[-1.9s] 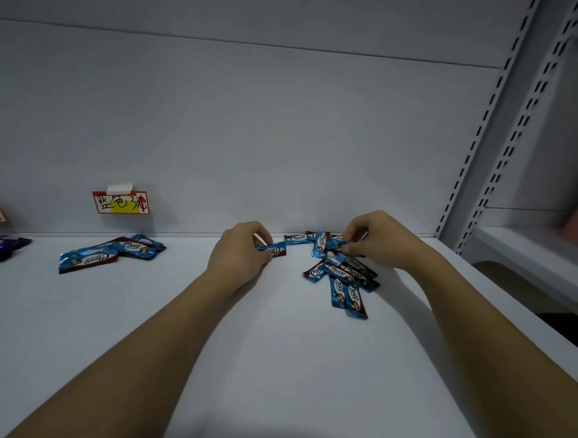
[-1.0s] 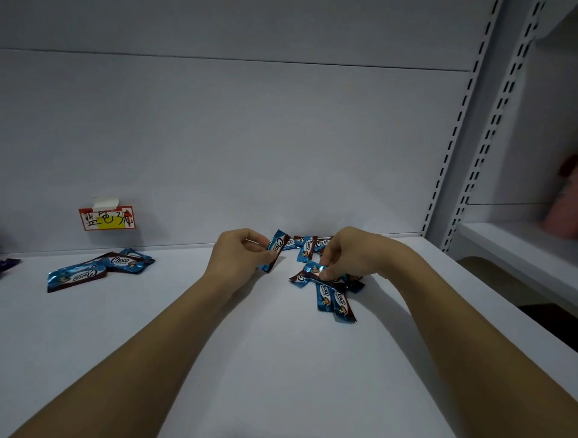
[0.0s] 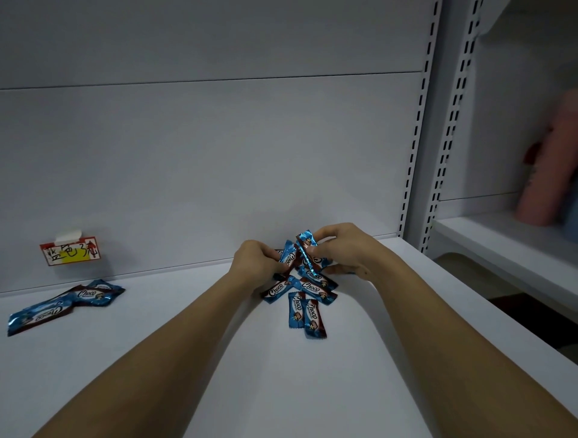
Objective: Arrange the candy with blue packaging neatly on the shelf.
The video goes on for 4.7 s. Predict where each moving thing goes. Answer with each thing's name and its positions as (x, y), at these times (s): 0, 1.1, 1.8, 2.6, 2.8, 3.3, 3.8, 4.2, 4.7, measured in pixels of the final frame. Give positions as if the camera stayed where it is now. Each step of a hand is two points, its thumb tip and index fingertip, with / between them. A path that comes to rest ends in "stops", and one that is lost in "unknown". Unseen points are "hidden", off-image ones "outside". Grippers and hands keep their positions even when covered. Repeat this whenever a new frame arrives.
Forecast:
blue Choco candy packets: (287, 256) (21, 289) (38, 323) hidden hidden hidden hidden hidden hidden
blue Choco candy packets: (308, 248) (127, 290) (81, 299) (84, 303) stops
blue Choco candy packets: (260, 259) (260, 259) (260, 259) (260, 259) (260, 259) (259, 259) (267, 263) (254, 261) (279, 290)
blue Choco candy packets: hidden hidden hidden hidden hidden hidden (306, 268) (313, 257) (327, 259)
left hand: (286, 263)/(284, 260) (19, 306)/(14, 290) (30, 325)/(28, 312) (47, 313)/(51, 303) (103, 302)/(107, 292) (251, 264)/(255, 257) (259, 265)/(257, 261) (246, 267)/(250, 259) (279, 287)/(277, 282)
right hand: (306, 249)/(306, 244) (139, 294)/(129, 285) (97, 291)/(78, 291) (88, 274)/(94, 279) (143, 273)/(146, 282) (298, 242)/(292, 242) (318, 258)/(304, 260) (321, 253)/(315, 252) (328, 264)/(322, 256)

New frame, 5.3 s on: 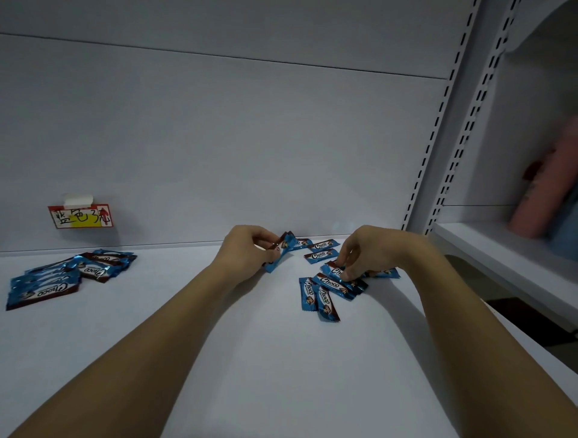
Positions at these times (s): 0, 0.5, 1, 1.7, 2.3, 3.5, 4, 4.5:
blue Choco candy packets: (280, 250) (284, 238) (171, 250) (31, 272) hidden hidden hidden hidden
blue Choco candy packets: (341, 273) (332, 263) (261, 244) (89, 272) (85, 277) hidden hidden hidden
blue Choco candy packet: (323, 245) (323, 245) (323, 245) (323, 245) (323, 245) (320, 246) (335, 241) (339, 266)
left hand: (280, 250)/(280, 239) (280, 242)/(281, 230) (168, 255)/(170, 239) (30, 274)/(23, 262) (18, 262)/(27, 257) (294, 238)/(293, 235) (298, 245)/(291, 237) (278, 249)/(285, 240)
right hand: (338, 277)/(337, 269) (333, 269)/(334, 264) (262, 245)/(261, 237) (88, 271)/(96, 258) (107, 253)/(107, 257) (332, 239)/(317, 237) (337, 237)/(333, 234) (343, 261)/(337, 260)

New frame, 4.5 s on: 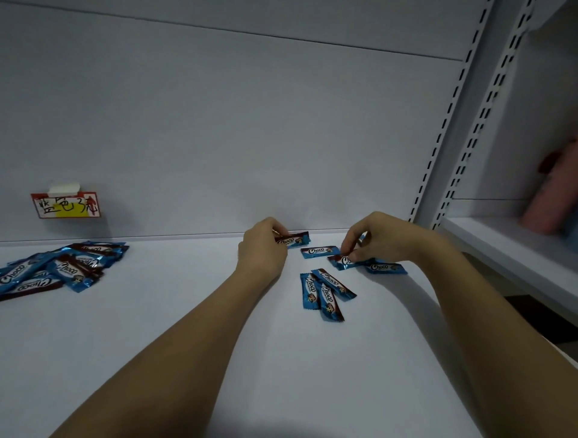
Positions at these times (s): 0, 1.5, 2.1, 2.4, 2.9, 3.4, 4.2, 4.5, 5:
blue Choco candy packet: (293, 239) (291, 220) (226, 217) (89, 222) (31, 271) (29, 269) hidden hidden hidden
blue Choco candy packet: (343, 261) (338, 230) (268, 226) (183, 244) (77, 258) (87, 261) hidden hidden hidden
blue Choco candy packet: (320, 251) (320, 251) (320, 251) (320, 251) (320, 251) (320, 251) (320, 251) (320, 251) (300, 239)
left hand: (278, 242)/(286, 233) (287, 225)/(288, 217) (223, 231)/(218, 221) (83, 238)/(66, 222) (18, 283)/(6, 266) (27, 276)/(15, 251) (139, 243)/(145, 233) (252, 240)/(256, 231) (297, 235)/(293, 232)
right hand: (347, 256)/(340, 254) (338, 226)/(335, 224) (271, 226)/(270, 223) (188, 244)/(187, 237) (86, 251)/(85, 245) (108, 235)/(102, 240) (182, 226)/(183, 235) (329, 217)/(324, 220) (358, 248)/(368, 243)

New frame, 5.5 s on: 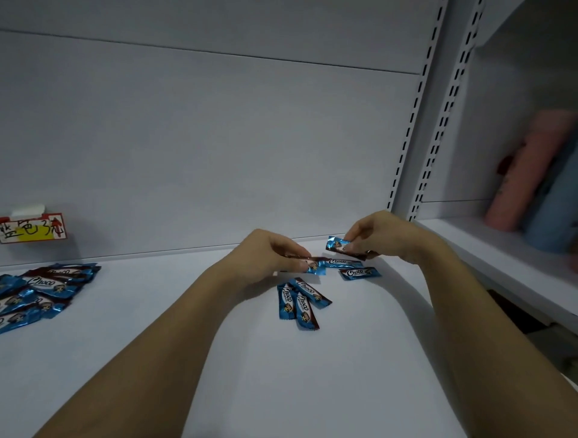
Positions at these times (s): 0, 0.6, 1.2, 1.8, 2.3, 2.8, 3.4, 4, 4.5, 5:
blue Choco candy packet: (309, 266) (309, 288) (306, 305) (287, 231) (117, 241) outside outside hidden hidden hidden
blue Choco candy packet: (346, 247) (339, 264) (338, 261) (316, 236) (191, 248) (71, 262) (60, 272) hidden hidden hidden
blue Choco candy packet: (310, 293) (310, 293) (309, 308) (289, 234) (121, 248) outside hidden hidden hidden hidden
blue Choco candy packet: (286, 302) (286, 302) (286, 302) (286, 302) (286, 302) (286, 302) (286, 302) (286, 302) (286, 302) (279, 311)
left hand: (306, 263)/(313, 257) (308, 287)/(310, 285) (300, 299)/(307, 296) (287, 236)/(288, 228) (115, 248)/(112, 233) outside outside (61, 262)/(70, 249) (263, 266)/(277, 258) (271, 303)/(268, 296)
right hand: (344, 249)/(344, 246) (342, 265)/(338, 259) (340, 263)/(338, 255) (316, 239)/(315, 234) (197, 256)/(195, 248) (71, 266)/(78, 255) (68, 247)/(69, 250) (136, 267)/(145, 282) (335, 256)/(331, 261) (355, 277)/(356, 269)

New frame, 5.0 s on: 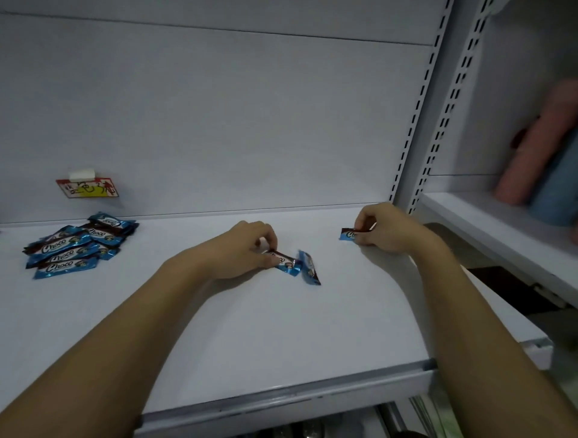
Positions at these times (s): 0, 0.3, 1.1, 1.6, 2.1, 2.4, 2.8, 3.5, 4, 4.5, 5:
blue Choco candy packet: (286, 263) (295, 245) (265, 272) (61, 249) hidden hidden hidden hidden hidden hidden hidden
blue Choco candy packet: (309, 267) (309, 267) (268, 275) (67, 251) hidden hidden hidden hidden hidden hidden hidden
blue Choco candy packet: (352, 235) (334, 234) (289, 221) (99, 223) hidden hidden hidden hidden hidden hidden hidden
pile of blue Choco candy packets: (79, 245) (79, 245) (79, 245) (79, 245) (91, 242) (194, 230) (242, 232) stops
blue Choco candy packet: hidden hidden hidden hidden hidden hidden hidden (218, 224) (76, 235) (71, 231) (74, 225)
blue Choco candy packet: hidden hidden hidden hidden hidden hidden hidden (257, 223) (135, 237) (117, 226) (106, 222)
left hand: (280, 256)/(278, 250) (290, 245)/(290, 242) (262, 268)/(254, 264) (56, 259)/(62, 243) (105, 259)/(88, 223) (209, 244)/(192, 208) (233, 236)/(221, 203) (216, 228)/(214, 221) (62, 235)/(67, 230) (75, 243)/(84, 225) (79, 240)/(85, 222)
right hand: (356, 240)/(358, 233) (335, 236)/(336, 234) (291, 224)/(292, 222) (112, 223)/(106, 220) (89, 222)/(92, 217) (191, 216)/(188, 214) (248, 196)/(248, 194) (255, 228)/(253, 225) (123, 233)/(116, 230) (112, 232)/(115, 237) (90, 235)/(93, 245)

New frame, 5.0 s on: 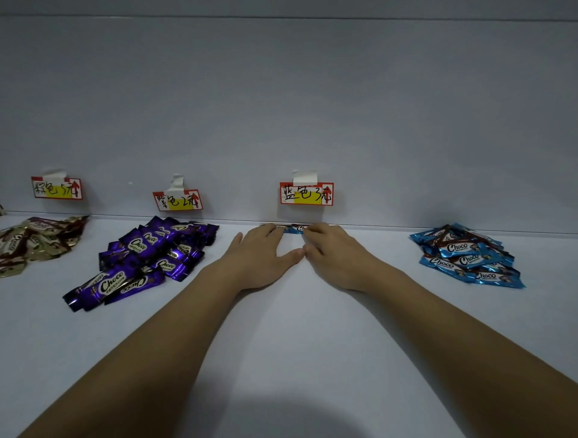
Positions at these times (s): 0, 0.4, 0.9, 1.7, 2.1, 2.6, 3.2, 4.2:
blue Choco candy packet: hidden hidden hidden (445, 259) (421, 263) (276, 247) (276, 248) (282, 236)
blue Choco candy packet: hidden hidden hidden (456, 244) (433, 231) (353, 240) (340, 233) (354, 231)
left hand: (302, 246)/(286, 226) (300, 247)/(283, 224) (314, 241)/(304, 216) (447, 264)/(454, 257) (404, 263)/(409, 254) (268, 245)/(275, 238) (281, 253)/(279, 243) (300, 264)/(282, 233)
right hand: (306, 241)/(312, 252) (306, 243)/(309, 250) (352, 197)/(342, 196) (460, 250)/(460, 242) (435, 228)/(430, 226) (357, 237)/(353, 235) (338, 229)/(329, 230) (304, 252)/(298, 240)

